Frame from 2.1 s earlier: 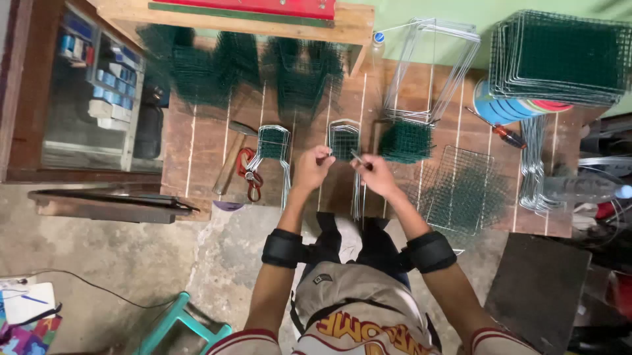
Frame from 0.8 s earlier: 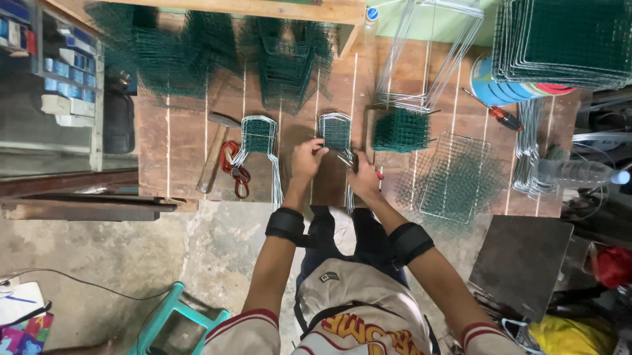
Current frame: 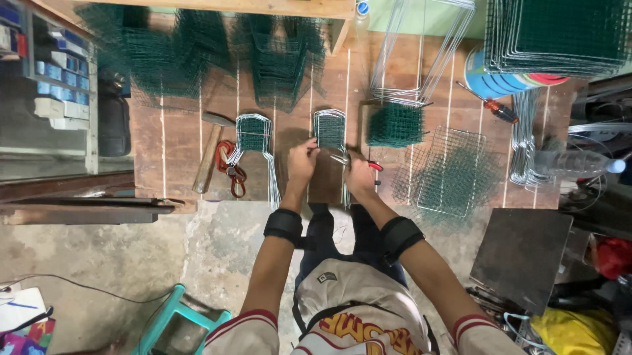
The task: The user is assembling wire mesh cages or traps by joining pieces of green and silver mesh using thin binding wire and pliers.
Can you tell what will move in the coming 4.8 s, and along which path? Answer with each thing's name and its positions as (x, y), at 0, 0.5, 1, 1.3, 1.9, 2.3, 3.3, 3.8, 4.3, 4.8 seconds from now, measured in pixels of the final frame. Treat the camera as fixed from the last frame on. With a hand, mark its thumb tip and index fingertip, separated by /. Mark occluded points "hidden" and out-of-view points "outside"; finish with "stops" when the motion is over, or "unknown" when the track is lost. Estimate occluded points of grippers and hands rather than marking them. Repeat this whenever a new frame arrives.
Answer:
red-handled pliers: (355, 164) (363, 188) (382, 219) (398, 212) (394, 188) (387, 198) (388, 226) (378, 215) (391, 198) (396, 195)
bent silver wire frame: hidden hidden hidden hidden hidden (365, 199) (361, 214) (328, 207) (334, 205) (335, 202)
left hand: (317, 149)/(315, 137) (311, 160)/(307, 151) (279, 222)/(275, 212) (291, 243)/(289, 234) (358, 206)/(357, 197) (357, 193)/(356, 188) (348, 220)/(350, 205) (313, 205)/(314, 190) (317, 207)/(317, 191) (314, 202)/(315, 187)
right hand: (350, 166)/(350, 149) (351, 192)/(349, 184) (380, 223)/(373, 215) (391, 213)/(389, 206) (385, 183)/(387, 190) (378, 195)/(381, 203) (376, 226)/(376, 231) (358, 226)/(366, 204) (378, 221)/(383, 182) (379, 215)/(382, 175)

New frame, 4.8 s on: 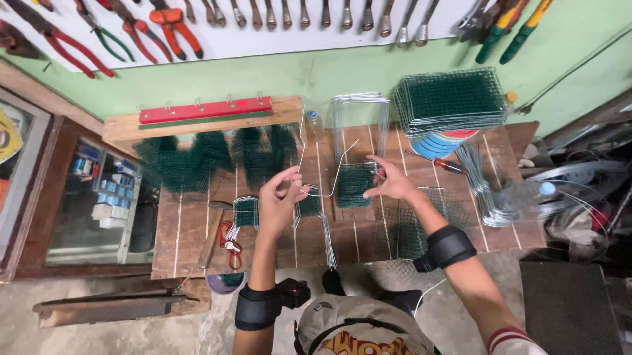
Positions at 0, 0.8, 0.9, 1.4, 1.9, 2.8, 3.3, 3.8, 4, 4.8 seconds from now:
red-handled pliers: (380, 176) hidden hidden hidden (392, 170) (409, 153) (401, 165) (398, 168) stops
bent silver wire frame: (318, 180) (315, 184) (316, 183) (317, 183) (318, 176) (358, 137) (356, 144) (344, 147) (340, 148) (336, 148)
small green mesh square: hidden hidden hidden (354, 178) (361, 169) (367, 132) (365, 133) (346, 145) (344, 146) (336, 145)
left hand: (298, 182)/(297, 167) (298, 183)/(296, 167) (298, 183)/(297, 167) (302, 186)/(298, 171) (302, 180)/(300, 165) (332, 137)/(338, 122) (329, 144)/(331, 122) (344, 164)/(299, 125) (342, 165)/(294, 126) (353, 168)/(335, 131)
right hand: (365, 196)/(366, 158) (370, 193)/(369, 150) (369, 191)/(370, 149) (372, 183)/(364, 157) (384, 158)/(380, 153) (390, 142)/(400, 137) (375, 153)/(384, 152) (378, 152)/(373, 153) (376, 154)/(370, 157) (376, 157)/(371, 160)

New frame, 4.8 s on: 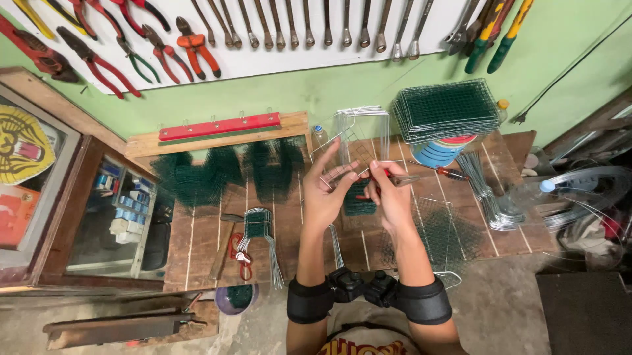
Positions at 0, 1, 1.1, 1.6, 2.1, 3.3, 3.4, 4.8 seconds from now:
red-handled pliers: (396, 179) (395, 183) (397, 186) (403, 188) (406, 188) (408, 191) (410, 192) (373, 176)
bent silver wire frame: (338, 158) (336, 163) (337, 164) (346, 166) (348, 168) (344, 165) (345, 165) (331, 160)
small green mesh square: (338, 155) (333, 164) (335, 164) (350, 164) (352, 165) (348, 163) (349, 164) (336, 162)
left hand: (353, 175)/(336, 142) (350, 181)/(326, 141) (350, 184)/(327, 143) (359, 191)/(340, 145) (362, 192)/(343, 146) (361, 189)/(344, 146) (362, 189)/(344, 147) (345, 181)/(322, 145)
right hand: (375, 165)/(371, 168) (376, 176)/(373, 160) (377, 180)/(374, 166) (381, 180)/(381, 175) (384, 177)/(383, 177) (386, 183)/(386, 179) (386, 184)/(386, 179) (372, 178)/(371, 179)

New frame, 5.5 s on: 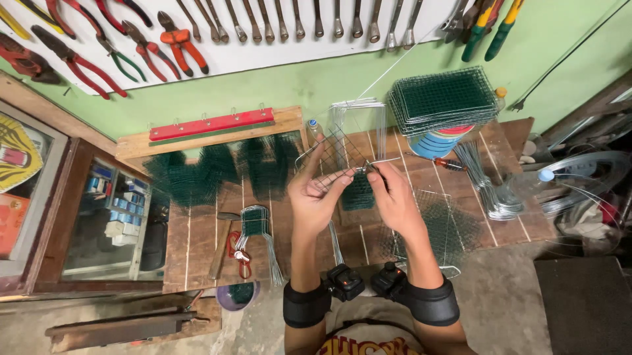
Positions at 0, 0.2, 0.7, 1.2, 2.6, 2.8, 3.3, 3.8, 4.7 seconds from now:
red-handled pliers: (371, 171) (372, 170) (375, 171) (374, 170) (385, 173) (382, 179) (378, 180) (380, 178) (383, 187)
bent silver wire frame: (329, 158) (330, 158) (331, 158) (332, 158) (336, 162) (344, 166) (348, 171) (336, 167) (342, 167)
small green mesh square: (335, 160) (336, 160) (336, 160) (338, 160) (340, 167) (346, 166) (347, 174) (339, 169) (341, 167)
left hand: (344, 178)/(322, 142) (346, 177)/(324, 142) (344, 178)/(323, 144) (346, 177)/(326, 144) (349, 181)/(329, 147) (353, 180)/(346, 161) (355, 181)/(356, 171) (350, 183)/(334, 153) (350, 190)/(328, 145)
right hand: (371, 174)/(371, 171) (371, 172)/(370, 168) (374, 172)/(372, 169) (373, 172)/(372, 170) (385, 175)/(378, 178) (389, 176)/(374, 184) (385, 176)/(374, 189) (382, 179)/(379, 194) (383, 191)/(373, 183)

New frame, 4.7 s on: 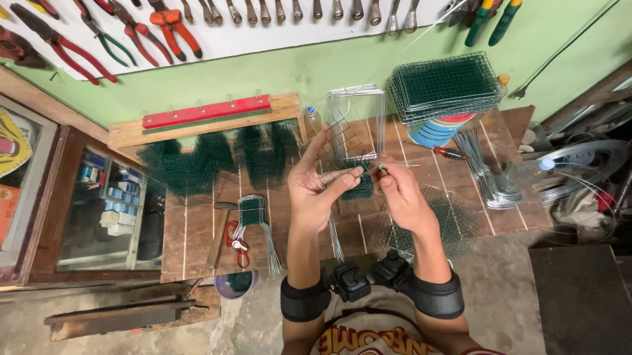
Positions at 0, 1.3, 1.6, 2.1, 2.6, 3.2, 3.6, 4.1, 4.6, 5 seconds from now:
red-handled pliers: (382, 174) (385, 178) (386, 178) (392, 183) (394, 181) (398, 180) (402, 179) (406, 174) (410, 172) (407, 168)
bent silver wire frame: (340, 154) (348, 159) (349, 160) (356, 164) (363, 166) (366, 167) (373, 170) (377, 173) (379, 176) (377, 169)
small green mesh square: (339, 154) (348, 152) (350, 153) (356, 160) (361, 164) (364, 165) (372, 169) (376, 173) (378, 176) (377, 168)
left hand: (349, 177)/(325, 131) (352, 180)/(337, 133) (351, 181)/(338, 136) (354, 188)/(352, 139) (355, 190)/(360, 143) (357, 187)/(363, 144) (360, 191)/(372, 149) (364, 194)/(377, 151) (367, 199)/(380, 152) (370, 195)/(378, 147)
right hand: (382, 178)/(371, 170) (386, 183)/(378, 175) (386, 182)/(381, 176) (383, 188)/(387, 179) (386, 190)/(386, 175) (387, 188)/(389, 174) (397, 198)/(391, 173) (399, 197)/(395, 173) (403, 203)/(402, 171) (394, 200)/(402, 159)

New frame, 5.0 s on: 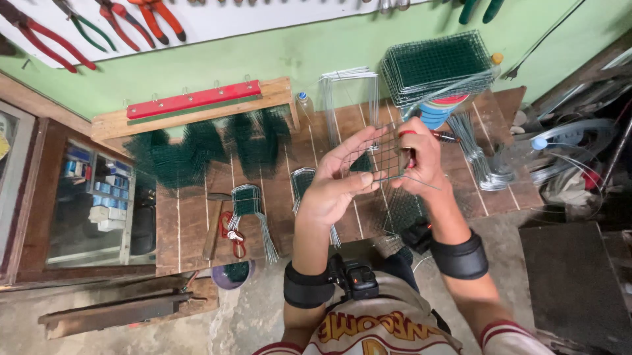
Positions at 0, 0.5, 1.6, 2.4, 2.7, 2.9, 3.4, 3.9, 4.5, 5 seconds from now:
red-handled pliers: (406, 153) (424, 163) (413, 150) (401, 150) stops
bent silver wire frame: (375, 155) (346, 137) (356, 131) (349, 132) (350, 134) (350, 136) (355, 135) (358, 133) (352, 134) (350, 138)
small green mesh square: (375, 154) (349, 137) (354, 136) (347, 133) (347, 134) (346, 134) (348, 135) (354, 134) (350, 136) (348, 140)
left hand: (369, 181)/(375, 132) (365, 166)/(340, 117) (357, 169)/(338, 125) (345, 155)/(327, 120) (342, 151)/(327, 121) (340, 151)/(322, 121) (349, 158)/(325, 120) (354, 160)/(347, 134) (351, 160)/(344, 130) (351, 166)/(340, 128)
right hand: (393, 185)/(400, 144) (399, 154)/(398, 148) (392, 147)/(390, 146) (390, 142)/(389, 138) (390, 143)/(387, 139) (387, 145)/(383, 143) (392, 140)/(391, 134) (384, 145)/(390, 135) (379, 149)/(387, 140) (380, 151)/(389, 139)

